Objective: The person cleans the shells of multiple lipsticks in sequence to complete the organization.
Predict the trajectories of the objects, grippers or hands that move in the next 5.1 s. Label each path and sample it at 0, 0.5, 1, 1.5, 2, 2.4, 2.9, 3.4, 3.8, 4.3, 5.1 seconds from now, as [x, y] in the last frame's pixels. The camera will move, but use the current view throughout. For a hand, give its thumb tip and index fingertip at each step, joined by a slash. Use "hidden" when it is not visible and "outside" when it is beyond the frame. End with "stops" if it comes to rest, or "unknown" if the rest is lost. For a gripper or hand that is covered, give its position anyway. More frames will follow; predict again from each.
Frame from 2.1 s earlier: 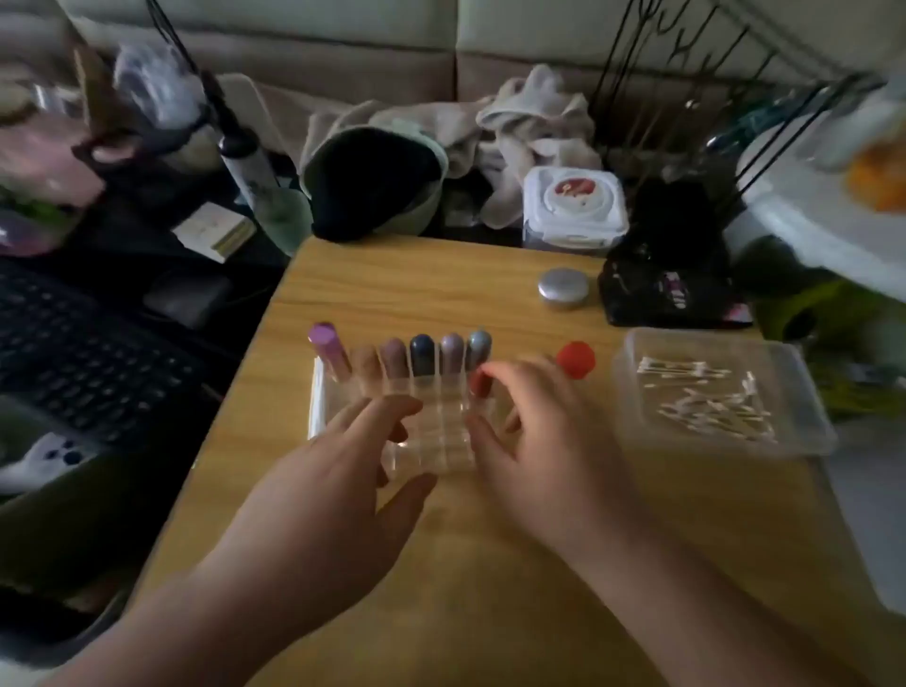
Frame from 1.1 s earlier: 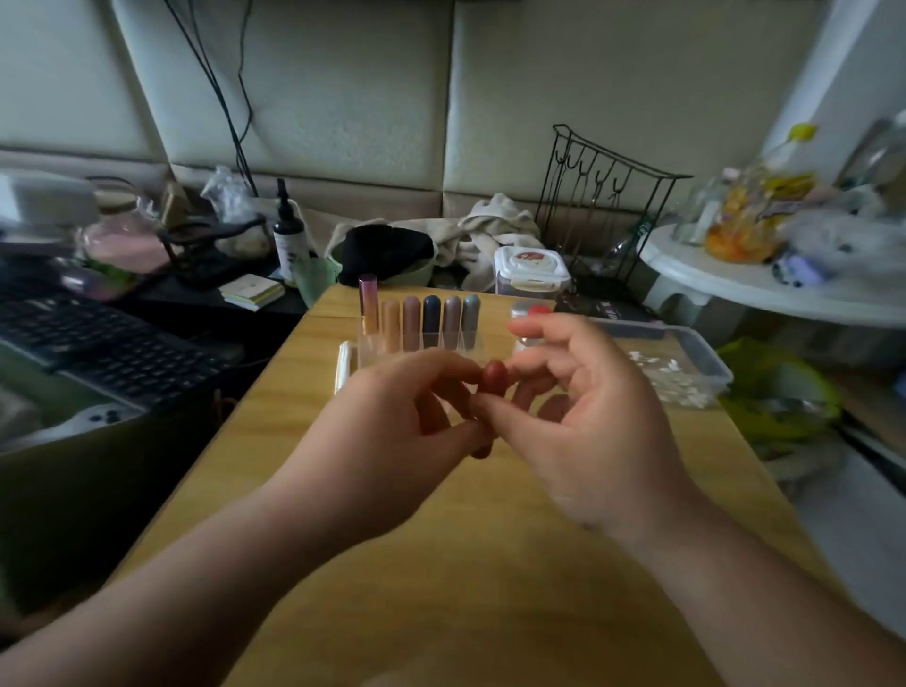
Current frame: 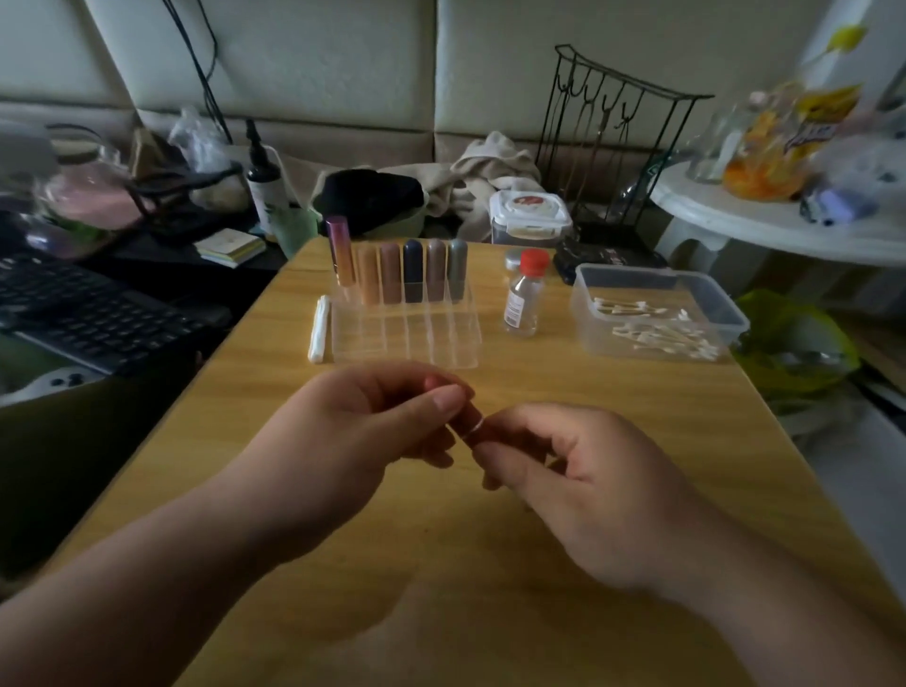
red lipstick cap: [456, 409] [405, 413] [457, 410] [423, 419] [444, 417] [460, 416] stops
red lipstick tube with pink tip: [484, 439] [516, 395] [522, 427] [522, 427] [519, 399] stops
white tissue: [320, 329] [320, 329] [320, 329] [320, 329] [320, 329] [320, 329] [323, 327] [443, 353] [511, 409] [511, 410] [520, 463]
left hand: [456, 403]/[488, 409] [397, 439]/[380, 394] [448, 428]/[477, 400] [470, 431]/[480, 409] [475, 425]/[479, 364] [389, 346]/[389, 344] [320, 347]/[309, 317] [476, 460]/[461, 411] [508, 423]/[522, 460] [531, 458]/[527, 447] [518, 473]/[488, 416]
right hand: [479, 445]/[471, 466] [517, 428]/[516, 435] [504, 444]/[519, 440] [503, 447]/[522, 447] [503, 416]/[519, 419] [497, 435]/[522, 371] [511, 452]/[545, 338] [503, 405]/[496, 396] [507, 409]/[502, 425] [523, 415]/[492, 419] [490, 432]/[493, 422]

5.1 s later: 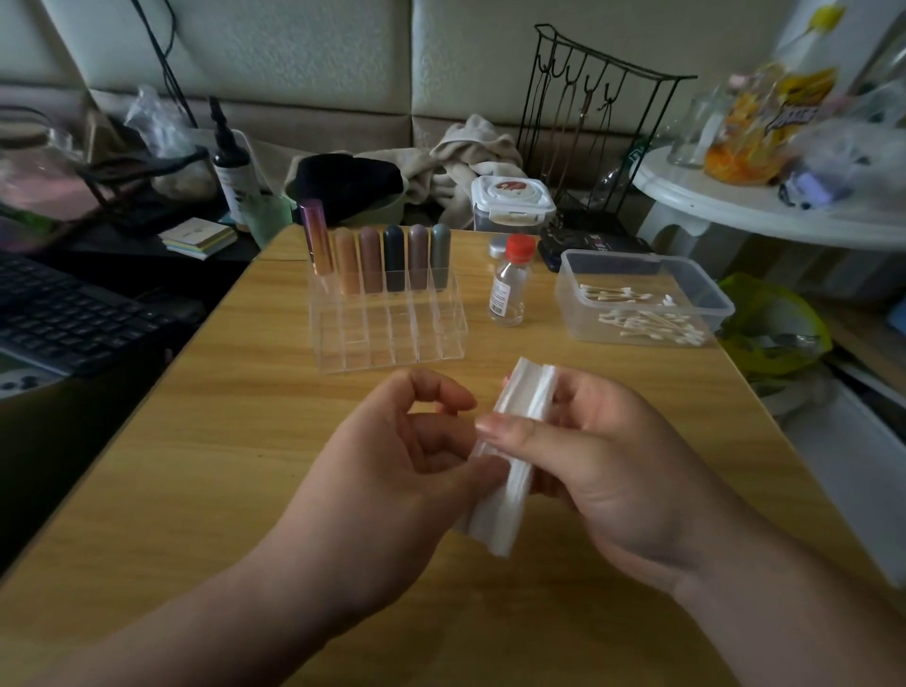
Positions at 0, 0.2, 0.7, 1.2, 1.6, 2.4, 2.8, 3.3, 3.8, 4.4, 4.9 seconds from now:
white tissue: [511, 456] [511, 425] [531, 460] [518, 440] [501, 471] [490, 503] [484, 492] [465, 505] [496, 519] [502, 536] [487, 555]
left hand: [510, 467]/[477, 409] [482, 426]/[441, 363] [494, 425]/[495, 433] [438, 418]/[450, 396] [456, 394]/[478, 426] [432, 409]/[462, 449] [430, 387]/[449, 421] [439, 405]/[452, 446] [460, 455]/[440, 446] [476, 588]/[479, 526] [478, 503]/[487, 489]
right hand: [479, 426]/[482, 415] [520, 415]/[506, 378] [497, 405]/[493, 392] [561, 432]/[554, 402] [546, 377]/[551, 426] [513, 404]/[553, 449] [460, 443]/[428, 437] [485, 482]/[471, 449] [510, 465]/[545, 403] [527, 522]/[515, 497] [568, 415]/[557, 376]

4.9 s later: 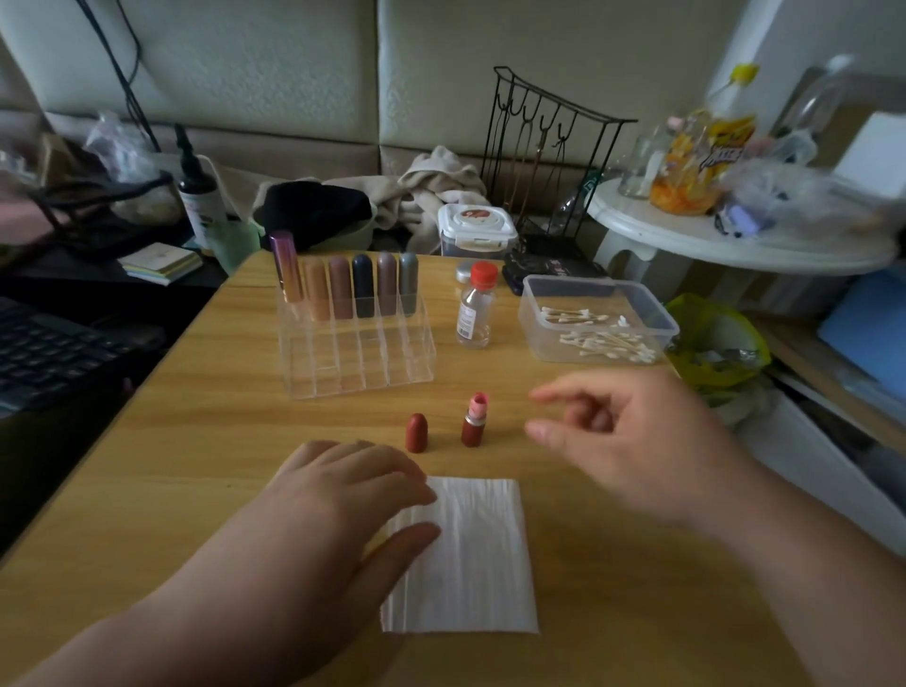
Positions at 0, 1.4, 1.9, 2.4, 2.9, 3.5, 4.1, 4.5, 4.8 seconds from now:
small clear bottle: [476, 313] [470, 534] [475, 516] [482, 510] [483, 505] [470, 501] [493, 475] [513, 471] [512, 481]
red bottle cap: [484, 275] [464, 487] [447, 470] [424, 467] [437, 469] [412, 430] [422, 479] [428, 487] [432, 495]
left hand: [446, 521]/[455, 507] [491, 520]/[497, 469] [469, 507]/[481, 450] [479, 487]/[451, 479] [464, 503]/[490, 464] [447, 468]/[443, 430] [435, 531]/[436, 469] [451, 538]/[446, 466] [464, 543]/[453, 473]
right hand: [529, 434]/[518, 397] [426, 555]/[461, 374] [439, 558]/[456, 488] [442, 554]/[461, 486] [446, 547]/[467, 490] [442, 550]/[464, 487] [482, 528]/[467, 434] [523, 528]/[498, 424] [517, 524]/[491, 435]

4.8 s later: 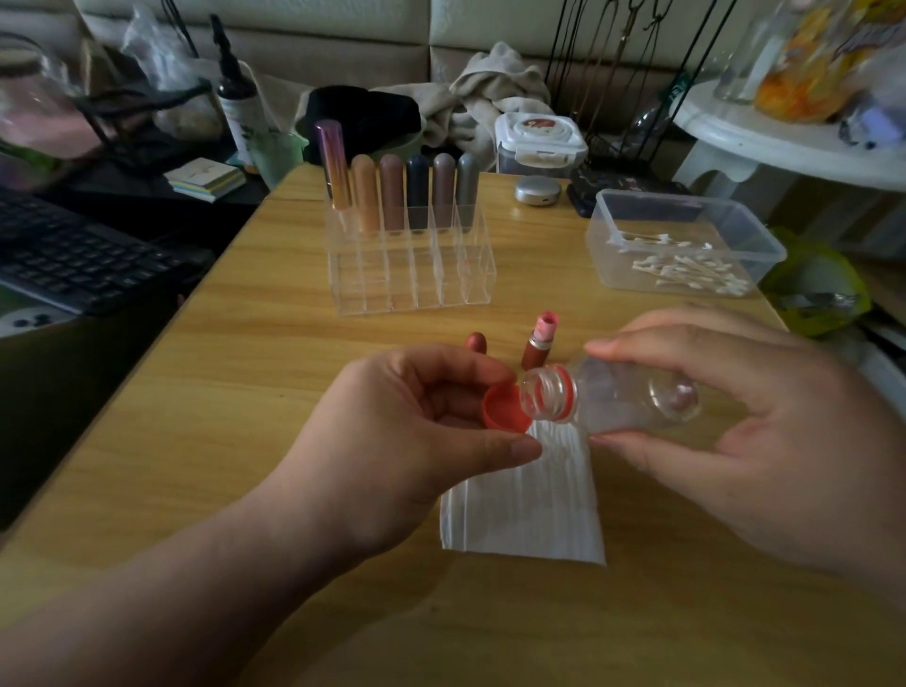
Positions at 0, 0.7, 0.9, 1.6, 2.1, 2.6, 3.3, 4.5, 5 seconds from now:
small clear bottle: [612, 395] [611, 396] [611, 397] [612, 397] [612, 398] [614, 397] [611, 389] [525, 248] [525, 248]
red bottle cap: [507, 408] [516, 412] [517, 415] [522, 416] [524, 418] [525, 418] [529, 413] [516, 385] [523, 391]
left hand: [541, 464]/[526, 389] [547, 469]/[544, 412] [546, 468]/[547, 410] [550, 472]/[548, 415] [553, 472]/[549, 421] [555, 472]/[549, 417] [560, 472]/[553, 411] [558, 434]/[533, 381] [544, 437]/[527, 393]
right hand: [605, 448]/[577, 346] [612, 429]/[588, 340] [612, 430]/[589, 342] [611, 415]/[593, 339] [615, 421]/[594, 344] [615, 417]/[599, 341] [587, 447]/[594, 363] [518, 235]/[563, 185] [468, 404]/[522, 336]

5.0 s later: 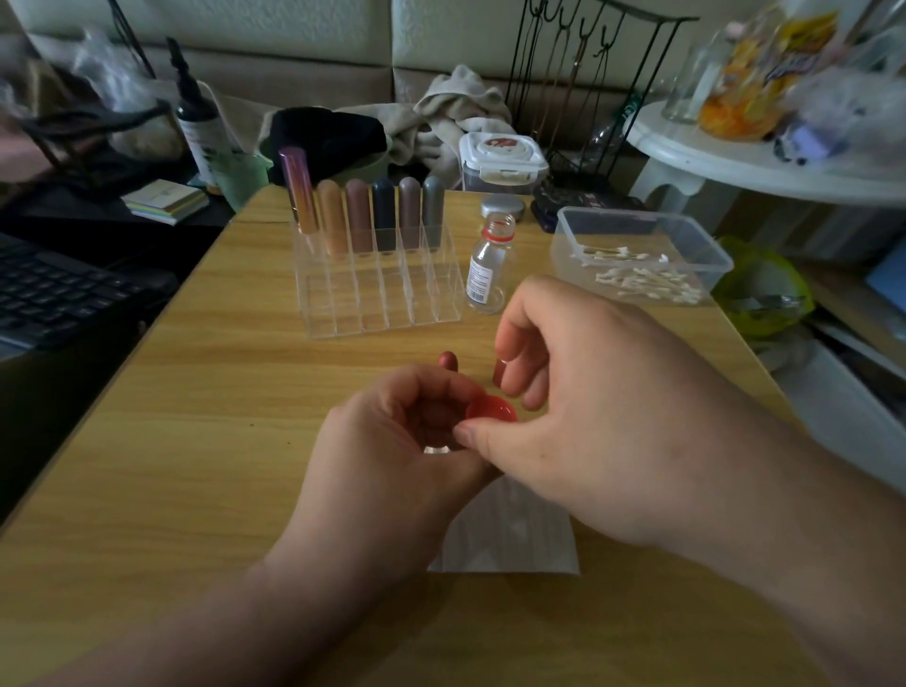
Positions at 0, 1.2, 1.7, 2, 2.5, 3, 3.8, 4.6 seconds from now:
red bottle cap: [490, 412] [550, 365] stops
cotton swab: hidden hidden hidden hidden [645, 175] [524, 458] [532, 428] [589, 350]
left hand: [513, 454]/[495, 413] [506, 537]/[496, 504] [490, 535]/[502, 485] [498, 542]/[503, 482] [527, 481]/[515, 431] [573, 481]/[536, 514] [519, 444]/[500, 438] [445, 391]/[428, 317]
right hand: [437, 429]/[486, 360] [534, 375]/[539, 338] [614, 243]/[605, 234] [612, 273]/[597, 265] [640, 157]/[638, 117] [538, 459]/[528, 389] [545, 447]/[548, 424] [605, 351]/[605, 349]

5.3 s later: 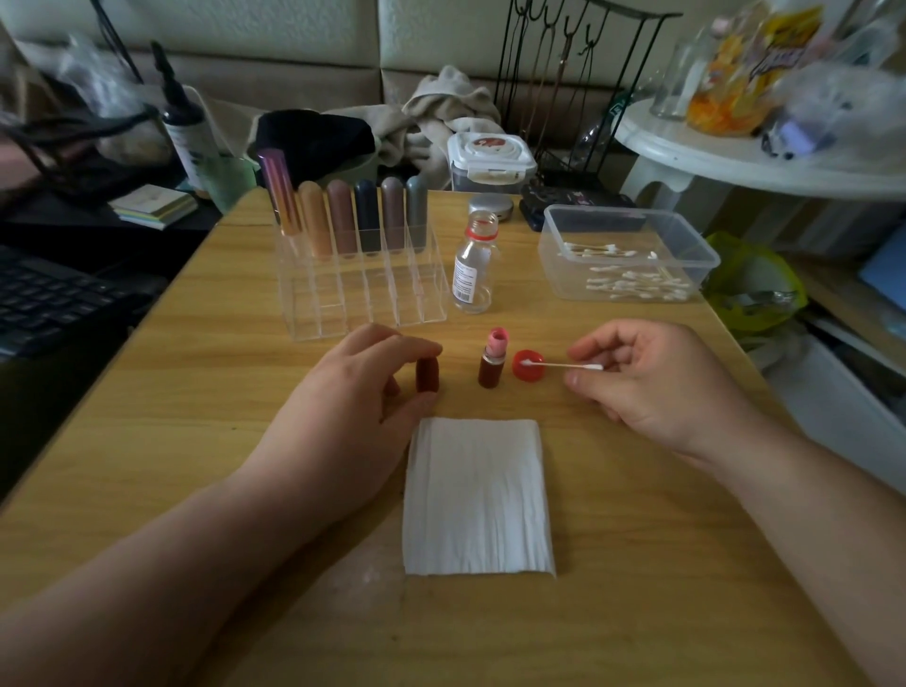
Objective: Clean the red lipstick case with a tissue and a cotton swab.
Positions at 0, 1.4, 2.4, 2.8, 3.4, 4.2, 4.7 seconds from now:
red lipstick cap: [426, 374] [421, 546] [469, 431] [487, 433] [479, 434] [458, 438] [460, 464]
white tissue: [478, 494] [482, 584] [576, 462] [574, 454] [574, 463] [549, 480] [553, 523]
left hand: [435, 392]/[454, 342] [444, 598]/[458, 528] [462, 449]/[482, 430] [478, 449]/[497, 441] [464, 449]/[492, 443] [448, 453]/[473, 446] [465, 482]/[470, 445]
right hand: [559, 377]/[567, 355] [457, 554]/[477, 527] [528, 422]/[555, 416] [529, 453]/[527, 430] [544, 454]/[534, 439] [525, 471]/[485, 433] [496, 500]/[482, 458]

